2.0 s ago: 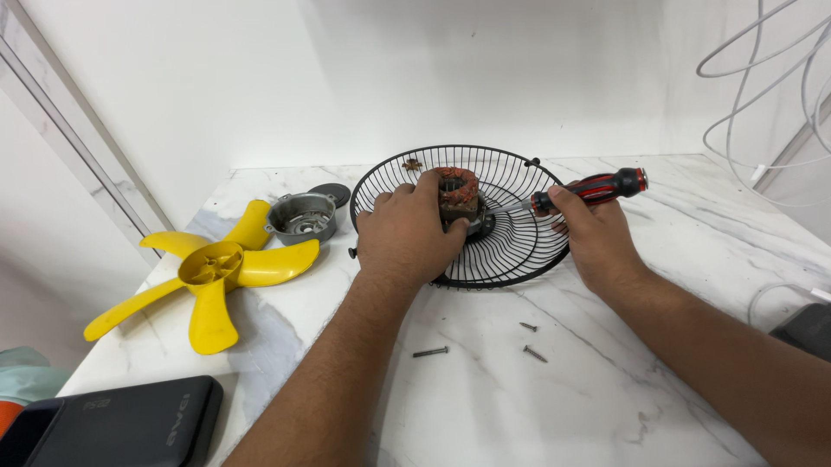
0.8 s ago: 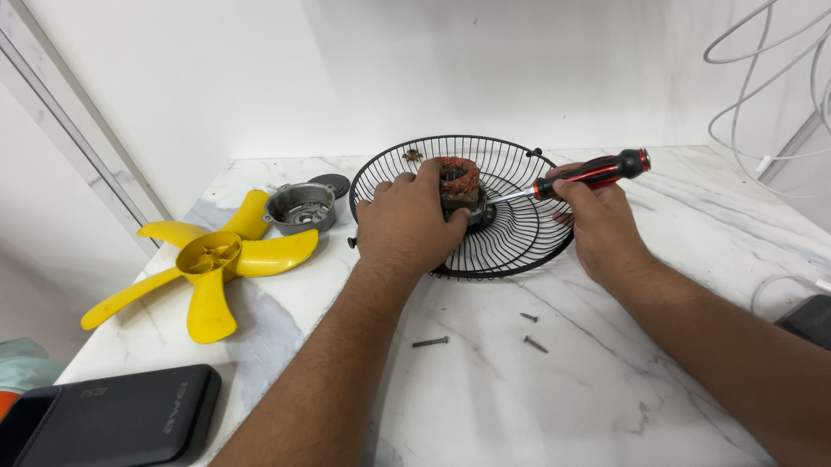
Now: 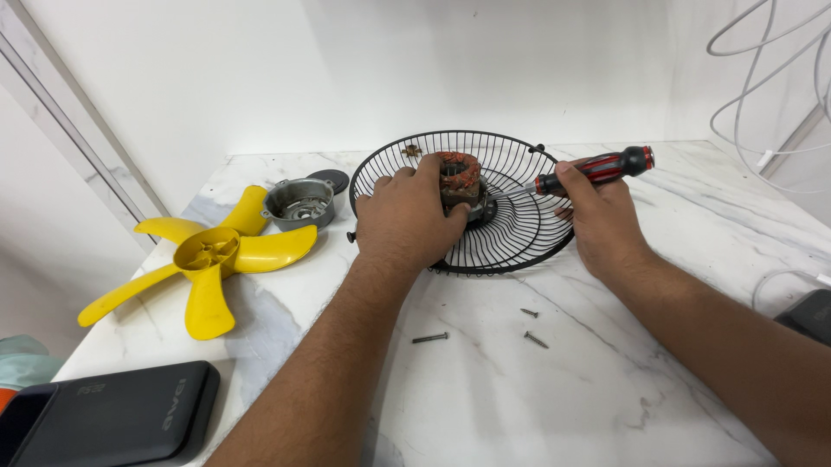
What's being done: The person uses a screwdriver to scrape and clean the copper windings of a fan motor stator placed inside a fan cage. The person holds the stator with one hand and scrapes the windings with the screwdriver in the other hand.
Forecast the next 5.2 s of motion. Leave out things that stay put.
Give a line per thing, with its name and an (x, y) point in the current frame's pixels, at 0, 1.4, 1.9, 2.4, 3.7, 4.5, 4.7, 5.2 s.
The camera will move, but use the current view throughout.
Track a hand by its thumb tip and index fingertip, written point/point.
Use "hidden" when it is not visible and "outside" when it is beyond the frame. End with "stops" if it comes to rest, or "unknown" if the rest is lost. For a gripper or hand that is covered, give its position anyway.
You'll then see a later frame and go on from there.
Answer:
right hand: (564, 167)/(557, 173) (565, 173)/(568, 178) (570, 174)/(575, 163) (573, 173)/(574, 169) (567, 164)/(568, 182) (573, 167)/(573, 164) (575, 168)/(572, 172) (575, 174)/(573, 173)

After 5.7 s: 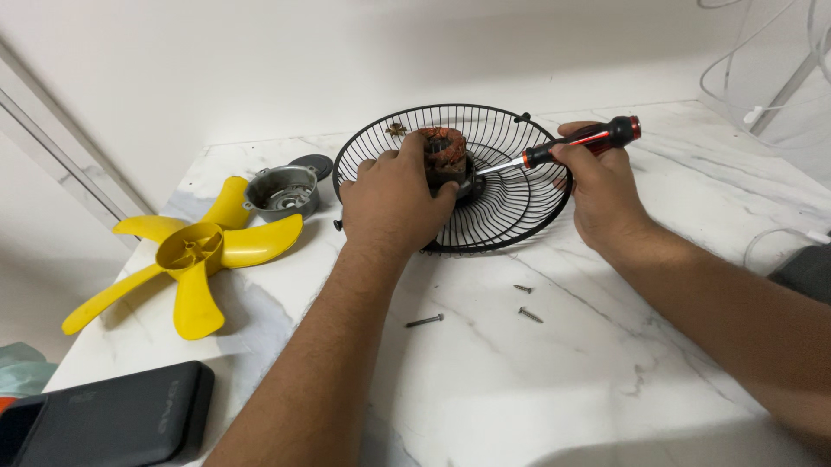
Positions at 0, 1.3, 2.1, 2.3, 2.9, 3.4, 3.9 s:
red and black screwdriver: (575, 144) (575, 148) (575, 142) (576, 141) (579, 140) (603, 135) (605, 135)
right hand: (563, 146)/(560, 141) (567, 140)/(558, 160) (562, 143)/(564, 141) (562, 136)/(562, 149) (581, 123)/(576, 139) (619, 112)/(600, 130) (620, 114)/(604, 129)

